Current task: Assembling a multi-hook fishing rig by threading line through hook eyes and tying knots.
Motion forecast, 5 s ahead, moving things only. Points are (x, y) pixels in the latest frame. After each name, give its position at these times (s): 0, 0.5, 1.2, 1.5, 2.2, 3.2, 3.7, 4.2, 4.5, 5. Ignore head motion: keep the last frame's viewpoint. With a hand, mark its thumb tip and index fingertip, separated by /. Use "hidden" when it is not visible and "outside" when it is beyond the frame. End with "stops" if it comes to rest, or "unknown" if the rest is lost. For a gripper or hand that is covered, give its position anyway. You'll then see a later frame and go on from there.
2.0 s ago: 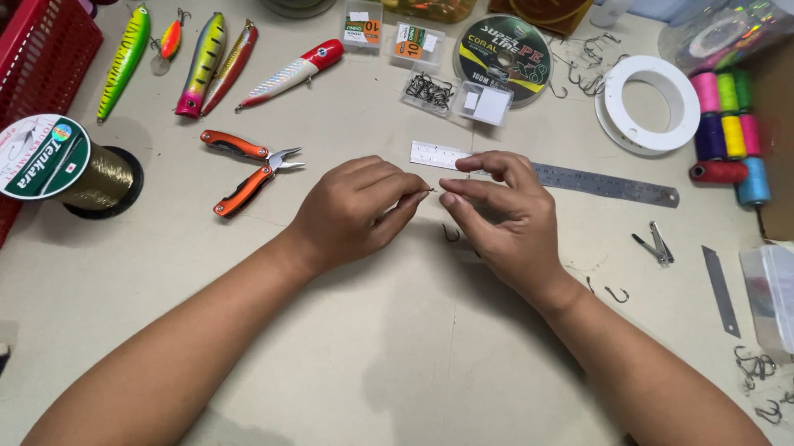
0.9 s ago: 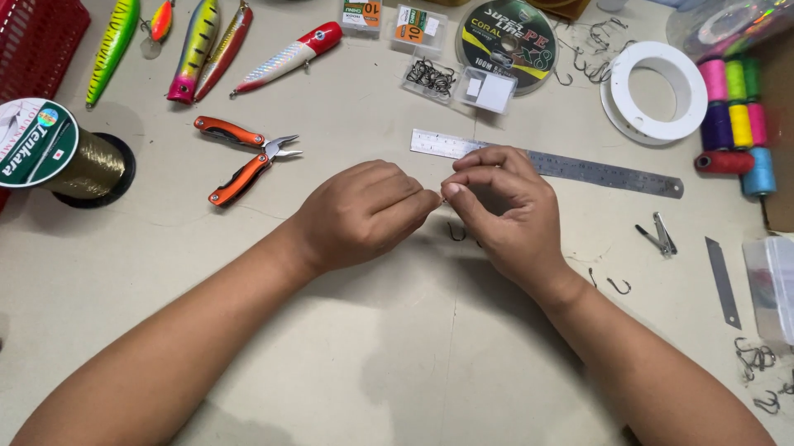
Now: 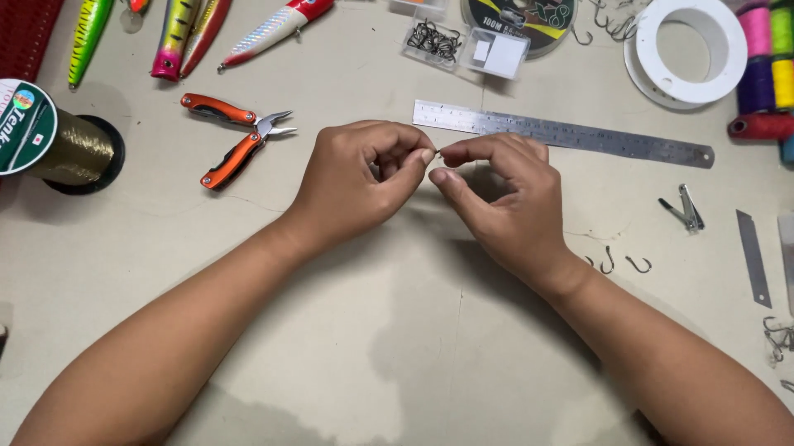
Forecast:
small dark fishing hook: (435, 154) (443, 167) (432, 169) (433, 169) (446, 175) (437, 152) (439, 159) (443, 168) (452, 177) (447, 174)
left hand: (423, 154)/(433, 149) (429, 166)/(442, 163) (420, 171)/(425, 179) (422, 169)/(426, 180) (430, 161)/(429, 173) (425, 154)/(425, 156) (427, 160)/(432, 168) (431, 163)/(428, 169) (443, 170)/(427, 181) (439, 167)/(444, 168)
right hand: (434, 171)/(445, 155) (453, 172)/(456, 158) (429, 186)/(439, 182) (429, 178)/(438, 180) (456, 154)/(462, 165) (477, 154)/(462, 145) (432, 172)/(440, 168) (451, 161)/(461, 169) (459, 152)/(464, 157) (448, 172)/(447, 168)

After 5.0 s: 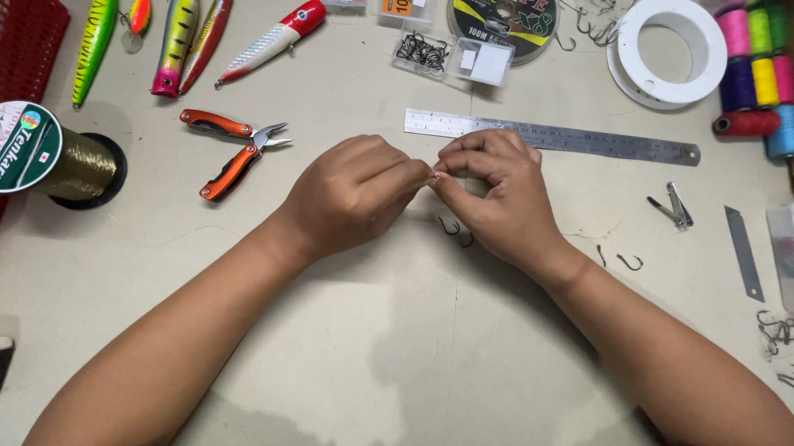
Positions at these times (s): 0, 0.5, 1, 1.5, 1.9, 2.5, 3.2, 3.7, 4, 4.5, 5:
small dark fishing hook: (433, 180) (419, 152) (428, 163) (431, 165) (424, 161) (428, 171) (442, 187) (422, 157) (423, 162) (428, 172) (440, 184)
thin fishing line with tied hooks: (452, 227) (434, 204) (449, 210) (451, 215) (450, 219) (448, 224) (454, 221) (452, 238) (449, 230) (446, 231) (453, 222)
left hand: (425, 173)/(429, 173) (405, 154)/(414, 151) (416, 162)/(428, 161) (416, 165)/(428, 163) (410, 162)/(423, 160) (415, 166)/(414, 171) (433, 178)/(425, 181) (410, 160)/(420, 158) (413, 162)/(423, 161) (412, 169)/(419, 165) (431, 183)/(417, 186)
right hand: (435, 178)/(434, 174) (434, 177)/(424, 166) (433, 170)/(435, 163) (446, 170)/(439, 161) (440, 178)/(429, 172) (434, 168)/(442, 173) (440, 170)/(443, 176) (445, 179)/(431, 172) (426, 176)/(429, 168) (433, 178)/(438, 183) (451, 157)/(453, 161)

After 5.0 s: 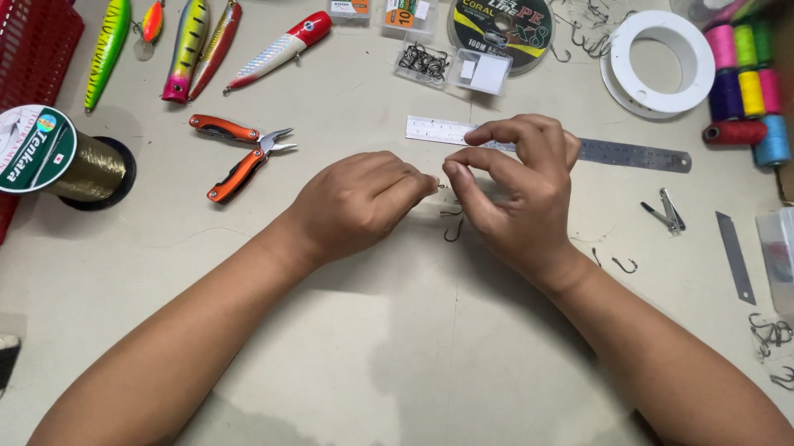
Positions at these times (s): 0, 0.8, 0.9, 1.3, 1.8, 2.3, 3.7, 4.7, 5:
small dark fishing hook: (440, 186) (417, 151) (421, 151) (429, 163) (441, 177) (449, 181) (435, 169) (433, 172) (443, 185)
left hand: (432, 184)/(419, 188) (407, 154)/(413, 152) (407, 156)/(416, 154) (415, 163)/(424, 163) (424, 179)/(433, 174) (440, 187)/(449, 178) (421, 172)/(432, 165) (413, 175)/(425, 170) (430, 183)/(426, 190)
right hand: (451, 159)/(454, 164) (445, 167)/(440, 165) (433, 178)/(429, 170) (429, 178)/(431, 179) (458, 164)/(453, 164) (463, 161)/(461, 160) (462, 155)/(453, 143) (444, 169)/(447, 174) (456, 158)/(455, 162)

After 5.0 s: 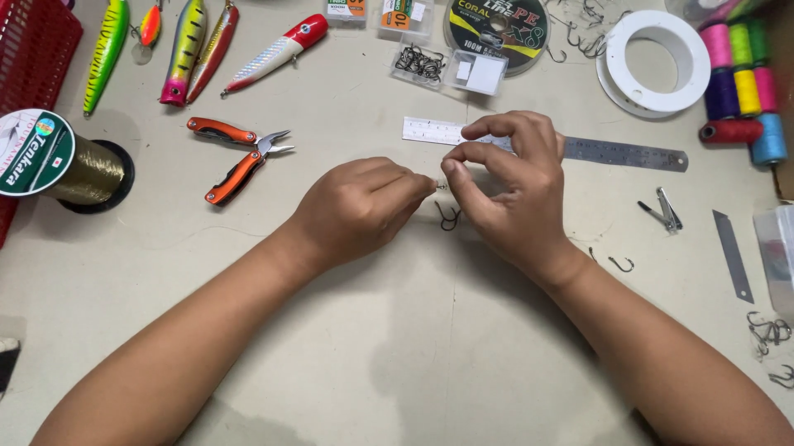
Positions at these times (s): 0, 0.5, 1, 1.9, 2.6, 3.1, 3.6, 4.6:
small dark fishing hook: (438, 186) (437, 186) (423, 159) (440, 185) (433, 179) (425, 169) (428, 177) (442, 192)
thin fishing line with tied hooks: (447, 218) (450, 229) (448, 234) (447, 219) (449, 233) (444, 228) (438, 220) (447, 228)
left hand: (425, 184)/(421, 191) (426, 189)/(434, 185) (408, 162)/(417, 157) (424, 186)/(428, 186) (421, 181)/(433, 174) (411, 168)/(424, 164) (416, 178)/(416, 177) (428, 188)/(432, 192)
right hand: (451, 159)/(450, 163) (440, 176)/(436, 177) (429, 177)/(429, 168) (447, 161)/(452, 166) (440, 171)/(436, 167) (425, 181)/(429, 174) (434, 176)/(444, 182) (442, 183)/(433, 184)

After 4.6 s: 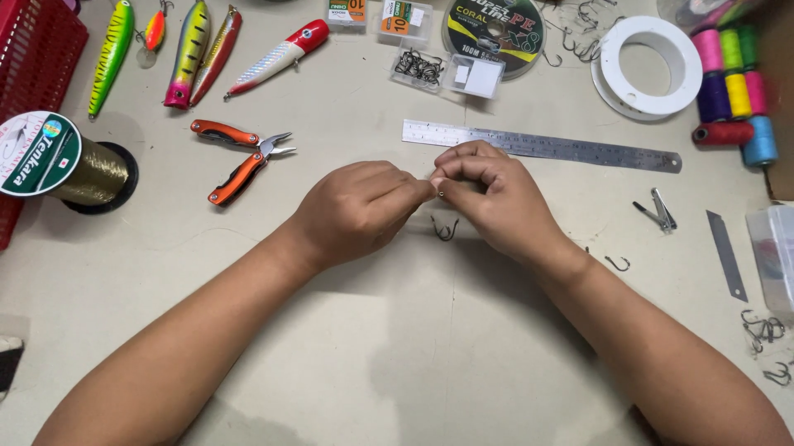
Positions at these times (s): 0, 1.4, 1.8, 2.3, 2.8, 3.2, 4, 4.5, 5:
small dark fishing hook: (439, 193) (425, 171) (425, 169) (426, 171) (431, 179) (429, 177) stops
left hand: (425, 189)/(429, 193) (413, 173)/(424, 168) (407, 175)/(421, 171) (410, 171)/(422, 164) (417, 183)/(429, 173) (417, 177)/(431, 170) (414, 176)/(421, 172) (418, 178)/(428, 171) (411, 156)/(422, 159)
right hand: (439, 184)/(430, 185) (436, 174)/(432, 164) (431, 185)/(426, 178) (428, 179)/(433, 183) (460, 151)/(436, 166) (437, 175)/(430, 178) (437, 174)/(433, 166) (439, 171)/(437, 169) (448, 173)/(445, 171)

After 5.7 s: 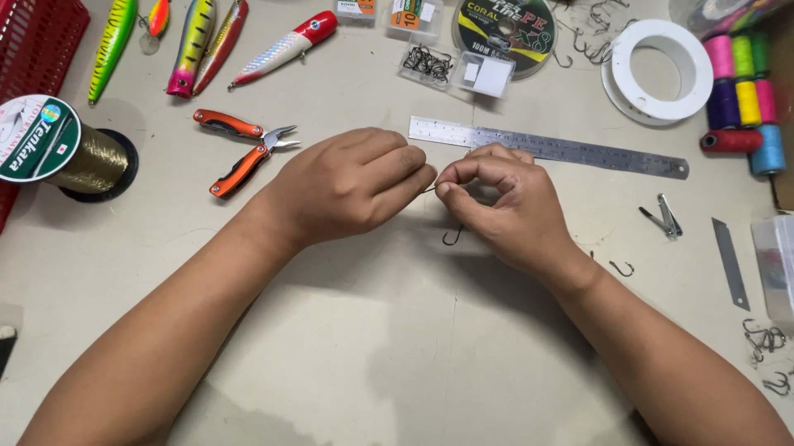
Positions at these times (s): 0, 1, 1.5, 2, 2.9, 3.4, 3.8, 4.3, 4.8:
small dark fishing hook: (431, 190) (433, 185) (436, 181) (440, 176) (446, 165) (451, 165) (459, 144) (505, 108) (518, 97)
thin fishing line with tied hooks: (452, 232) (451, 235) (449, 235) (449, 224) (461, 213) (461, 212) (474, 192) (473, 213) (476, 223)
left hand: (427, 167)/(418, 169) (433, 171)/(431, 180) (434, 173)/(432, 181) (430, 175)/(429, 182) (439, 167)/(459, 149) (432, 162)/(448, 165) (437, 150)/(449, 118) (503, 136)/(514, 153) (513, 150)/(520, 155)
right hand: (446, 187)/(442, 186) (442, 183)/(445, 188) (441, 182)/(444, 187) (447, 177)/(453, 184) (464, 165)/(462, 165) (461, 163)/(453, 166) (481, 144)/(474, 152) (536, 125)/(525, 122) (548, 126)/(541, 108)

